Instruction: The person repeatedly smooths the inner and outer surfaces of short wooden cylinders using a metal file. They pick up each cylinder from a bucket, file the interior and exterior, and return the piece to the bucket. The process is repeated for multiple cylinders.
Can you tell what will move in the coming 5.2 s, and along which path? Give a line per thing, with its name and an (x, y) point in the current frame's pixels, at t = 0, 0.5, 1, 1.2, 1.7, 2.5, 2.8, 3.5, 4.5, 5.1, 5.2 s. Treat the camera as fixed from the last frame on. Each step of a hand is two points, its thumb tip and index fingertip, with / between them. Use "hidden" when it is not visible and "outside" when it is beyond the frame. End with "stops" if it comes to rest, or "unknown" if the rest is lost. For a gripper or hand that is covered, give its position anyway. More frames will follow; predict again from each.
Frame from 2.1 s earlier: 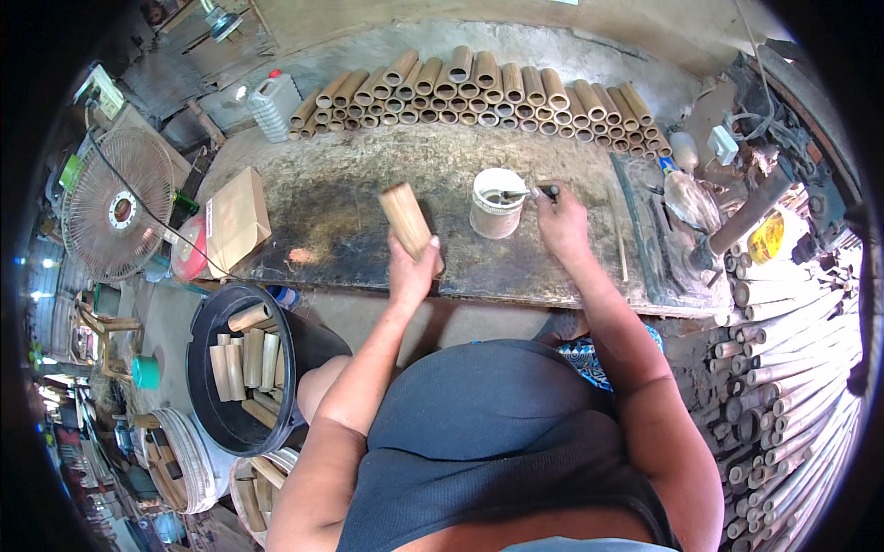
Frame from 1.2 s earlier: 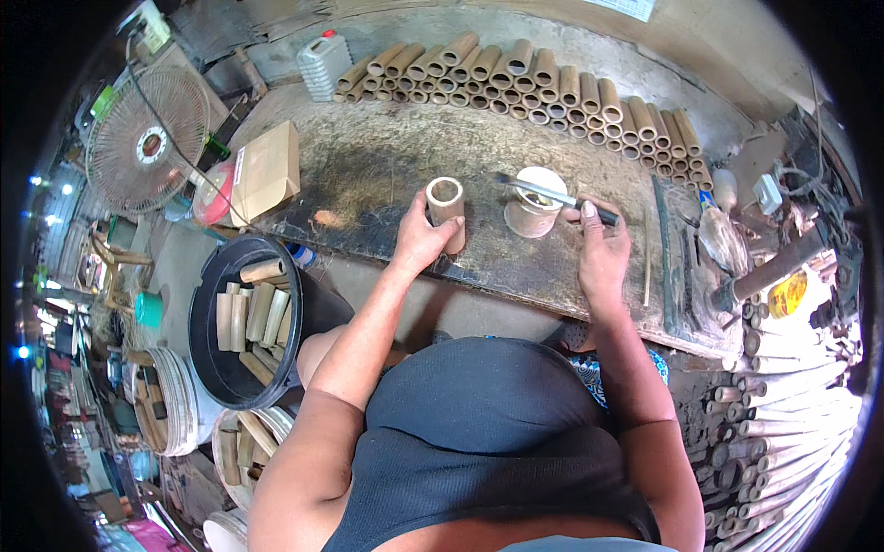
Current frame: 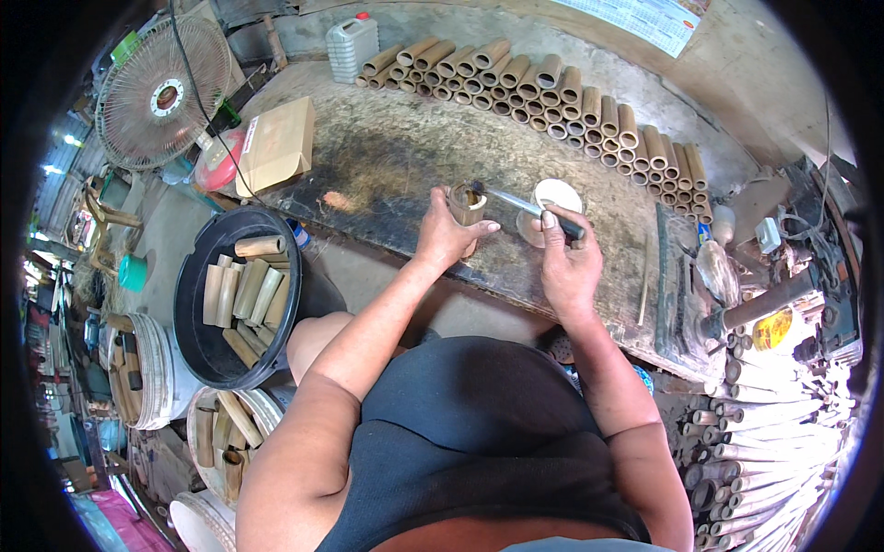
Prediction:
short bamboo tube: (467, 217) (467, 223) (469, 220) (465, 224) (465, 220) (464, 224) (464, 222) (474, 223) (484, 242) (476, 236) (477, 236)
slim metal file-like tool with dark handle: (528, 208) (520, 216) (530, 214) (521, 224) (529, 219) (587, 209) (580, 211) (558, 233) (539, 254) (521, 254) (522, 255)
left hand: (496, 228)/(451, 192) (481, 239)/(460, 206) (492, 235)/(457, 188) (483, 239)/(460, 202) (487, 233)/(457, 193) (487, 236)/(461, 202) (484, 233)/(461, 199) (485, 241)/(475, 198) (481, 255)/(490, 218) (493, 264)/(491, 218) (493, 265)/(491, 218)
right hand: (548, 219)/(547, 208) (540, 223)/(541, 212) (540, 229)/(545, 218) (534, 234)/(539, 223) (534, 236)/(545, 220) (596, 210)/(604, 207) (589, 217)/(596, 211) (583, 240)/(582, 227) (553, 261)/(559, 249) (529, 273)/(533, 249) (528, 273)/(532, 249)

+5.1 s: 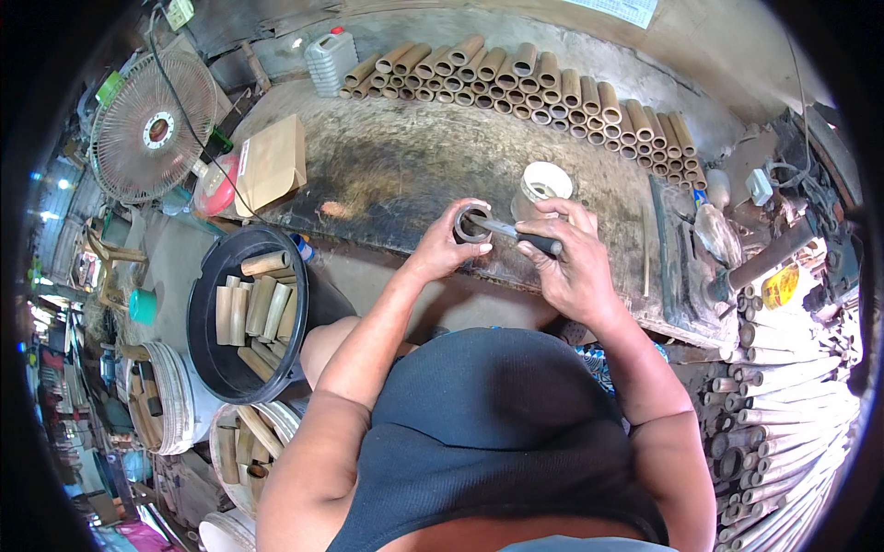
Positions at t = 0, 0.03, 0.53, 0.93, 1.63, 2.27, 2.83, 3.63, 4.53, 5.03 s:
slim metal file-like tool with dark handle: (512, 233) (514, 234) (515, 243) (509, 243) (519, 240) (501, 239) (494, 240) (506, 230) (500, 240) (499, 238)
left hand: (491, 250)/(483, 206) (491, 252)/(484, 207) (487, 257)/(482, 215) (486, 258)/(478, 213) (492, 251)/(483, 209) (495, 258)/(476, 215) (489, 252)/(466, 212) (495, 254)/(473, 213) stops
right hand: (522, 250)/(522, 227) (522, 251)/(522, 227) (528, 261)/(521, 234) (513, 257)/(508, 235) (522, 252)/(525, 231) (503, 248)/(503, 233) (494, 251)/(493, 232) (510, 237)/(514, 227) (494, 244)/(501, 233) (498, 247)/(502, 235)

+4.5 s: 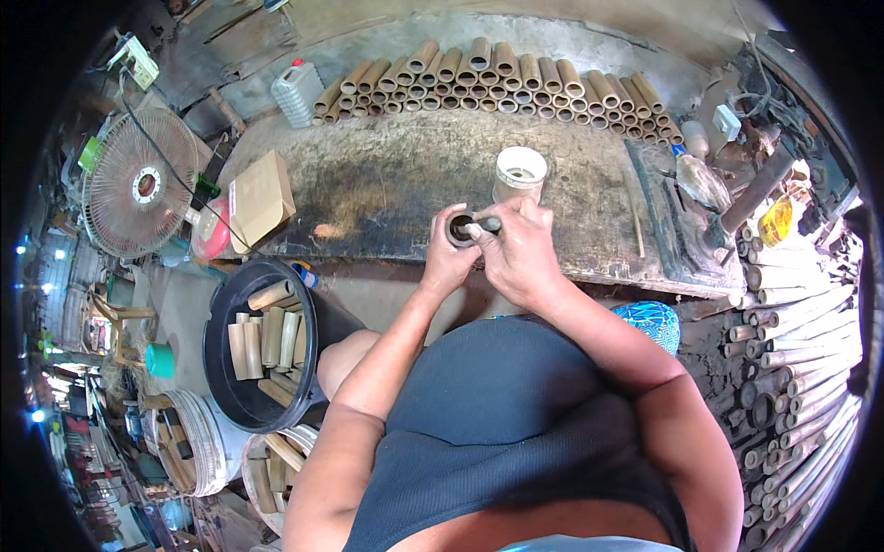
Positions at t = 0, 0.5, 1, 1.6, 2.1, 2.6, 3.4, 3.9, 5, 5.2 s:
short bamboo tube: (461, 229) (462, 227) (462, 228) (470, 228) (460, 227) (468, 229) (455, 223) (447, 240) (458, 242) (461, 243)
slim metal file-like tool with dark handle: (481, 226) (479, 225) (479, 223) (488, 225) (483, 222) (485, 223) (560, 161) (550, 171) (543, 193) (503, 233)
left hand: (485, 241)/(462, 209) (487, 237)/(458, 205) (485, 238)/(460, 209) (492, 240)/(457, 211) (488, 235)/(450, 213) (491, 236)/(459, 210) (457, 225)/(424, 206) (435, 266)/(410, 242) (443, 273)/(422, 251) (443, 272)/(423, 252)
right hand: (476, 231)/(480, 219) (481, 233)/(482, 221) (476, 233)/(483, 224) (485, 229)/(488, 222) (482, 226)/(486, 218) (480, 233)/(489, 222) (582, 164)/(583, 162) (559, 170)/(567, 163) (564, 206)/(564, 193) (530, 235)/(525, 226)

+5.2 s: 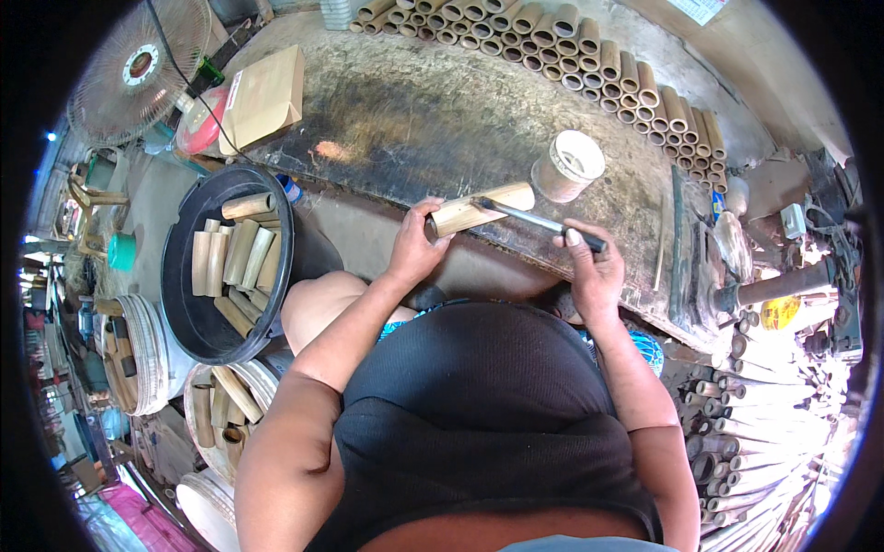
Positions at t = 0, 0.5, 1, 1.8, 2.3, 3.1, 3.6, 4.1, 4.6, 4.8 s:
slim metal file-like tool with dark handle: (540, 222) (521, 226) (557, 209) (562, 213) (569, 210) (528, 227) (545, 215) (555, 210) (531, 225) (528, 230)
left hand: (450, 233)/(436, 206) (451, 235)/(439, 207) (452, 233)/(439, 206) (450, 234)/(436, 206) (448, 222)/(432, 210) (437, 204)/(449, 225) (437, 205)/(449, 222) (435, 204)/(448, 229) (430, 205)/(454, 234) (427, 206)/(452, 232)
right hand: (569, 236)/(566, 224) (547, 237)/(546, 227) (584, 224)/(583, 212) (585, 221)/(584, 215) (595, 222)/(595, 212) (552, 238)/(552, 226) (568, 224)/(570, 217) (575, 220)/(578, 213) (548, 237)/(554, 226) (548, 240)/(552, 229)

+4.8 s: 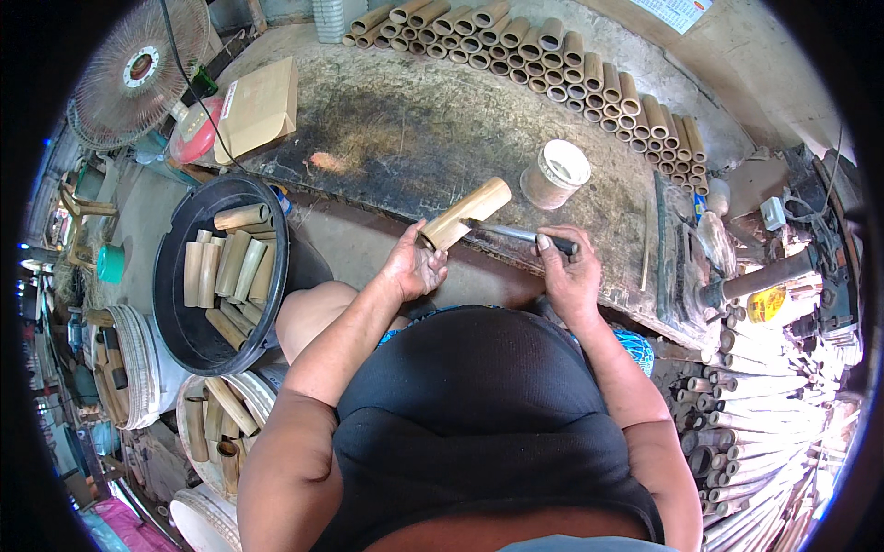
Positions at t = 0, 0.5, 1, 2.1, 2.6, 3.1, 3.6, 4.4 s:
short bamboo tube: (466, 214) (465, 214) (464, 213) (452, 210) (198, 272) (189, 461) (220, 465) hidden
slim metal file-like tool with dark handle: (519, 235) (519, 235) (543, 217) (593, 205) (590, 184) (567, 163) (572, 174) (581, 177)
left hand: (420, 216)/(445, 240) (419, 214)/(443, 242) (421, 216)/(442, 242) (409, 211)/(428, 235) (168, 311)/(194, 309) (167, 446)/(161, 454) (207, 439)/(196, 439) (223, 301)/(222, 306)
right hand: (539, 244)/(542, 233) (539, 239)/(543, 231) (562, 224)/(564, 220) (629, 218)/(627, 213) (632, 199)/(619, 200) (616, 187)/(611, 174) (619, 191)/(613, 183) (623, 190)/(616, 186)

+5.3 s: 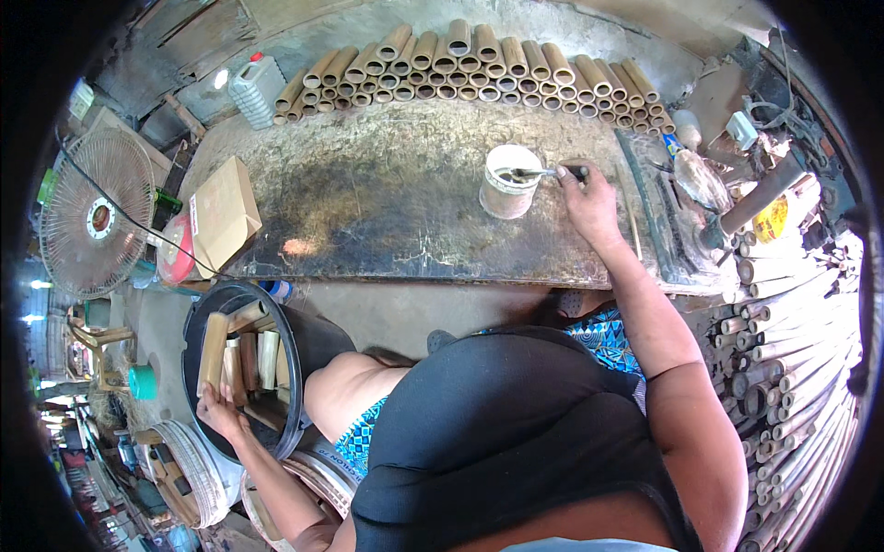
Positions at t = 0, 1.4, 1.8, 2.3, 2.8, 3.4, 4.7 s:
slim metal file-like tool with dark handle: (546, 172) (523, 204) (520, 200) stops
short bamboo tube: (213, 355) (435, 220) stops
left hand: (203, 385)/(204, 384) (450, 227)/(417, 195) (447, 230)/(418, 194) (456, 225)/(409, 200) stops
right hand: (562, 171)/(567, 166) (575, 200)/(561, 191) (571, 195)/(557, 187) (568, 192)/(555, 186) (566, 192)/(555, 186) (564, 191)/(552, 186) (564, 185)/(555, 184)

